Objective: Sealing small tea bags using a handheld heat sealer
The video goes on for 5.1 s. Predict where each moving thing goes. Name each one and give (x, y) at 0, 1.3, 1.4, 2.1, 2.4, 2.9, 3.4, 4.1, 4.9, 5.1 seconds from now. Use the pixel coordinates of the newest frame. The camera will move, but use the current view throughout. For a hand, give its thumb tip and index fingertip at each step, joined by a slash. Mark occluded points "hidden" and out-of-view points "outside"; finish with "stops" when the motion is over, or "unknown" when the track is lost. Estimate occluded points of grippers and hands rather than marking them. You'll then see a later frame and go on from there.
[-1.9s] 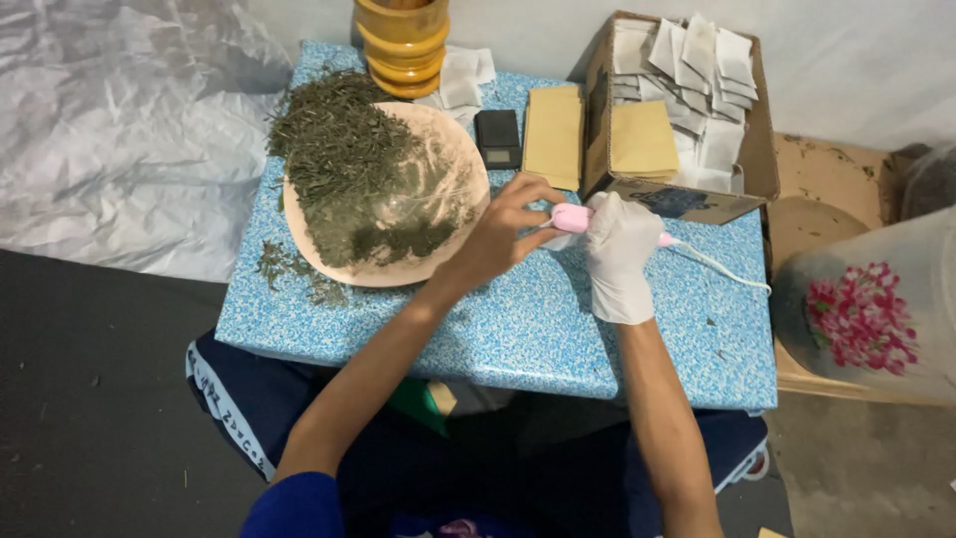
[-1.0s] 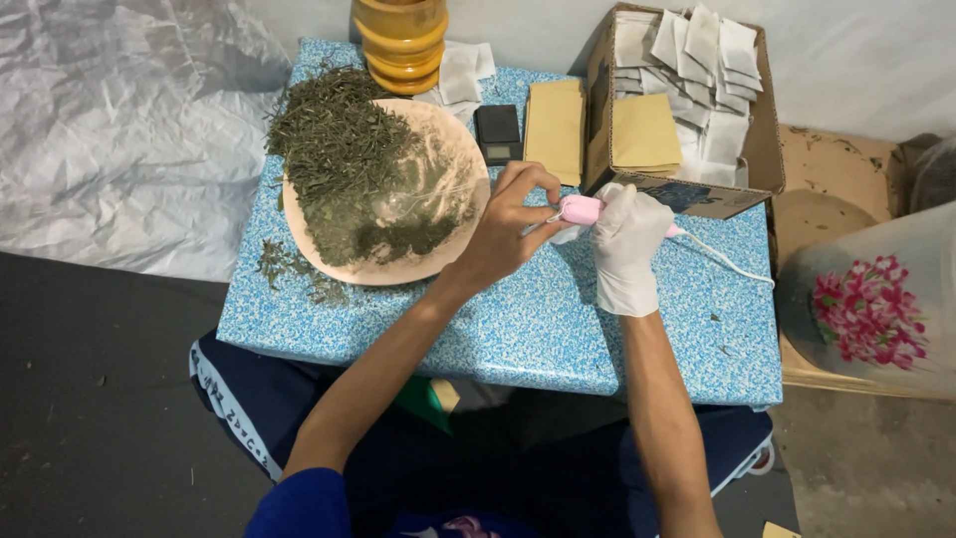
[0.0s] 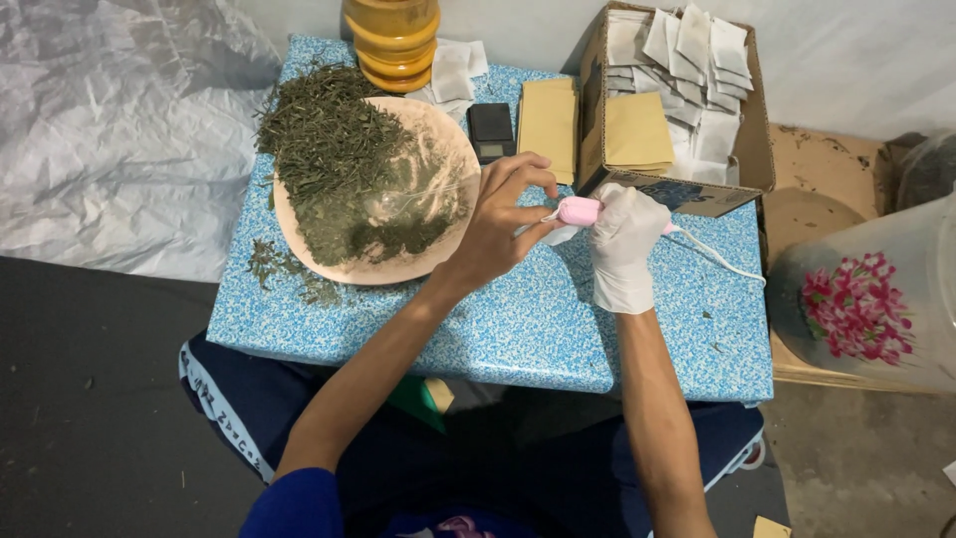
pink handheld heat sealer: (592, 214) (641, 201) (625, 197) (594, 196) (602, 185) (600, 192) (599, 187) (579, 204) stops
white tea bag: (560, 230) (529, 191) (536, 188) (543, 203) (540, 199) (536, 193) (547, 193) (545, 198) (548, 201) (547, 206)
left hand: (566, 220)/(553, 221) (526, 182)/(518, 182) (528, 187)/(521, 186) (536, 190)/(537, 197) (525, 182)/(532, 195) (523, 190)/(528, 189) (536, 192)/(529, 188) (537, 200)/(536, 196) (533, 205)/(540, 170) (544, 206)/(560, 180)
right hand: (626, 192)/(596, 213) (639, 176)/(656, 195) (630, 171)/(639, 191) (539, 224)/(591, 156) (571, 190)/(624, 137) (555, 193)/(618, 142) (572, 196)/(601, 145) (533, 221)/(564, 180) (538, 217)/(567, 193) (536, 220)/(565, 193)

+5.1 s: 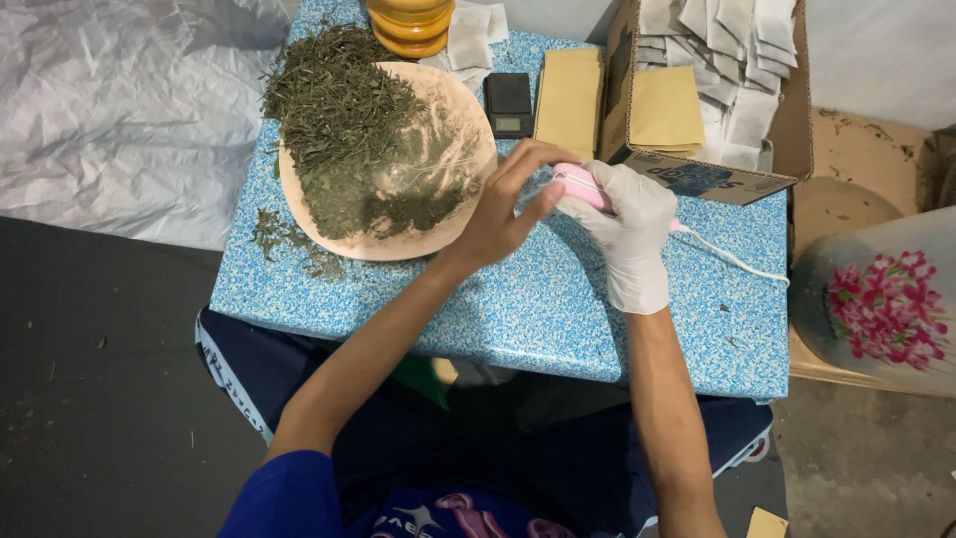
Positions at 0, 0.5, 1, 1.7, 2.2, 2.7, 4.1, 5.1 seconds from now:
pink handheld heat sealer: (595, 191) (602, 196) (602, 200) (600, 200) (604, 200) (606, 200) (622, 219) (597, 257)
white tea bag: (563, 187) (574, 207) (573, 213) (577, 216) (579, 213) (577, 215) (532, 216) (529, 238)
left hand: (561, 187)/(579, 159) (572, 194)/(586, 175) (575, 197)/(585, 179) (577, 209)/(571, 201) (579, 206)/(566, 210) (578, 205)/(568, 209) (538, 194)/(543, 176) (533, 165)/(536, 147)
right hand: (551, 201)/(583, 174) (619, 180)/(607, 179) (616, 178)/(613, 189) (632, 171)/(608, 199) (639, 170)/(612, 196) (643, 172)/(612, 198) (621, 201)/(618, 215) (603, 205)/(604, 209)

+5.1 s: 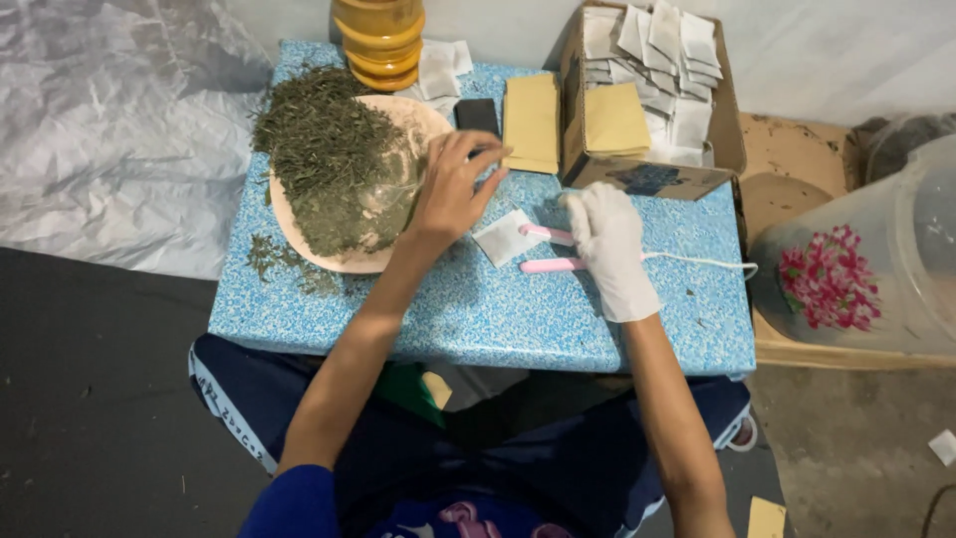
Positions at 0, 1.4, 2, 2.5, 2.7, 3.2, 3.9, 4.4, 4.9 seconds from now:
tan paper envelope: (532, 123) (532, 123) (532, 118) (526, 125) (525, 125) (523, 127) (526, 130) (523, 123) (498, 145)
left hand: (505, 173)/(506, 158) (506, 148)/(508, 112) (523, 147)/(523, 128) (536, 148)/(531, 127) (534, 148)/(534, 125) (536, 160)/(534, 158) (532, 146)/(531, 142) (493, 120)/(490, 106) (464, 140)/(453, 126)
right hand: (571, 205)/(573, 210) (518, 156)/(541, 110) (510, 166)/(540, 114) (508, 164)/(542, 111) (506, 166)/(541, 110) (504, 168)/(541, 109) (508, 184)/(559, 102) (556, 152)/(611, 100) (536, 175)/(567, 115)

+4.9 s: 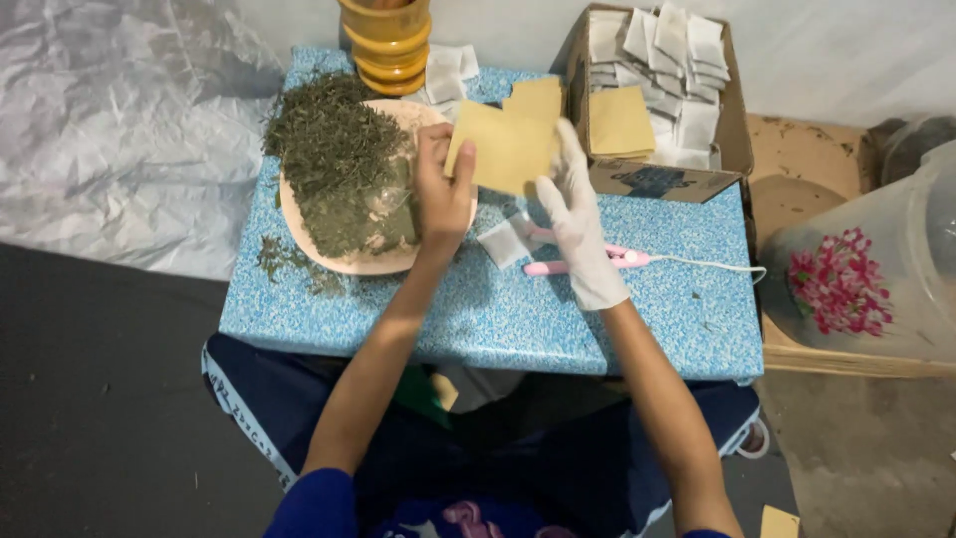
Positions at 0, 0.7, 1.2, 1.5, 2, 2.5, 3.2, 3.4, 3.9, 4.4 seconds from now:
tan paper envelope: (502, 149) (518, 187) (518, 198) (527, 207) (535, 205) (525, 178) (544, 185) (549, 188) (551, 179) (545, 167)
left hand: (467, 145)/(456, 132) (537, 208)/(513, 144) (554, 246)/(531, 160) (566, 257)/(549, 169) (568, 257)/(538, 165) (554, 230)/(529, 227) (544, 229)/(534, 225) (534, 227)/(536, 219) (525, 218)/(525, 212) (532, 219)/(528, 219)
right hand: (538, 180)/(570, 120) (548, 194)/(566, 144) (564, 187)/(545, 183) (556, 209)/(560, 222) (556, 211)/(563, 211) (555, 214)/(563, 216) (544, 211)/(557, 212) (540, 210)/(553, 212) (554, 209)/(562, 215) (541, 205)/(545, 221)

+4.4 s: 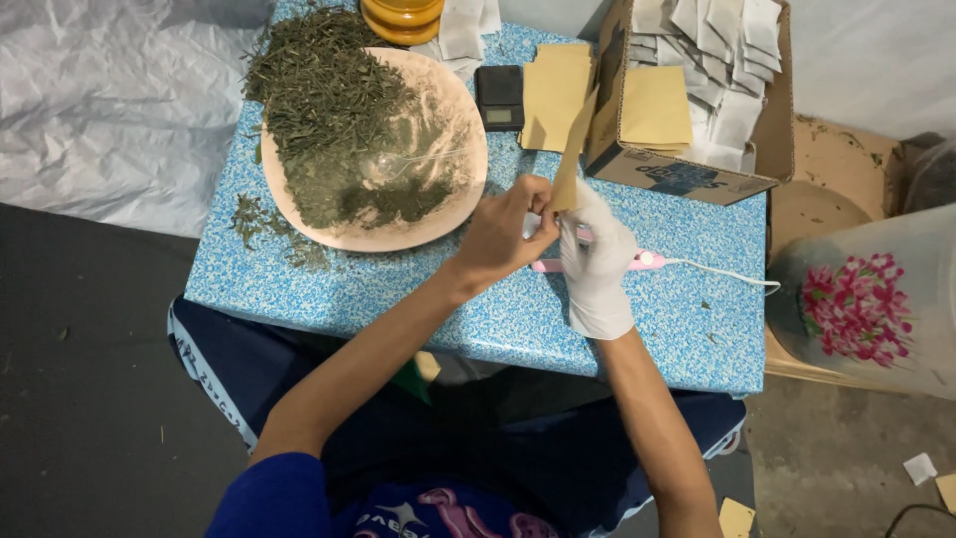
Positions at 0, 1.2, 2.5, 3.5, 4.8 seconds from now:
tan paper envelope: (572, 154) (530, 193) (548, 207) (551, 215) (532, 196)
left hand: (548, 210)/(545, 211) (553, 195)/(573, 149) (559, 225)/(567, 161) (558, 226)/(569, 175) (560, 250)/(551, 159)
right hand: (561, 196)/(564, 214) (552, 223)/(560, 217) (528, 219)/(538, 198) (538, 224)/(522, 207) (617, 204)/(588, 195)

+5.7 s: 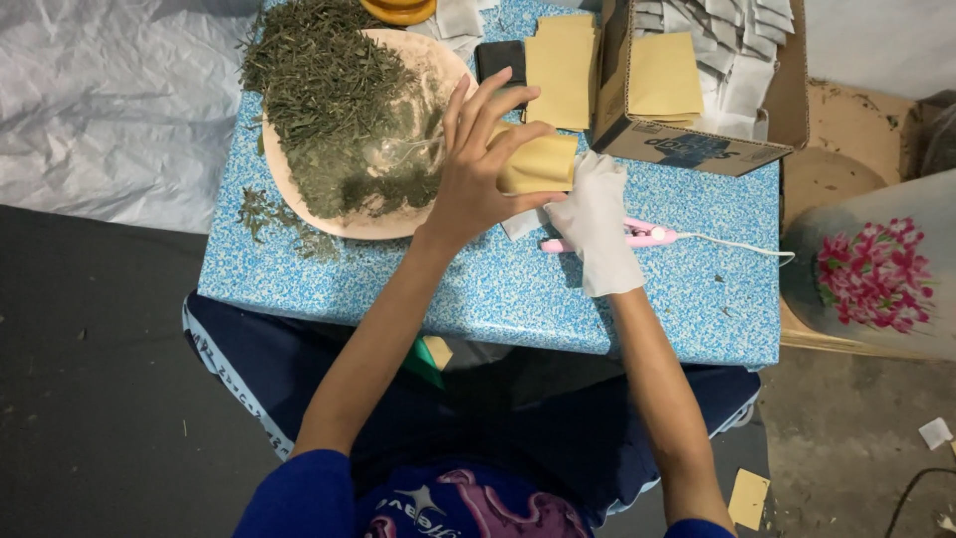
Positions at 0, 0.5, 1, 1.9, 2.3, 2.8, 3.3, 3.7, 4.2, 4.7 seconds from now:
white tea bag: (524, 221) (591, 149) (622, 143) (618, 141) (605, 149) (602, 150) (602, 158) (604, 158) (609, 156) (601, 162)
left hand: (573, 190)/(551, 132) (574, 189)/(550, 124) (573, 196)/(544, 112) (574, 192)/(550, 109) (573, 187)/(546, 102) (570, 191)/(550, 102) (582, 196)/(560, 113) (583, 195)/(560, 113) (579, 188)/(557, 109) (575, 194)/(562, 117)
right hand: (564, 200)/(577, 175) (624, 142)/(623, 147) (646, 144)/(652, 135) (635, 154)/(660, 133) (628, 160)/(651, 141) (621, 161)/(643, 139) (608, 166)/(627, 142) (602, 170)/(631, 137) (629, 170)/(632, 115) (611, 191)/(607, 118)

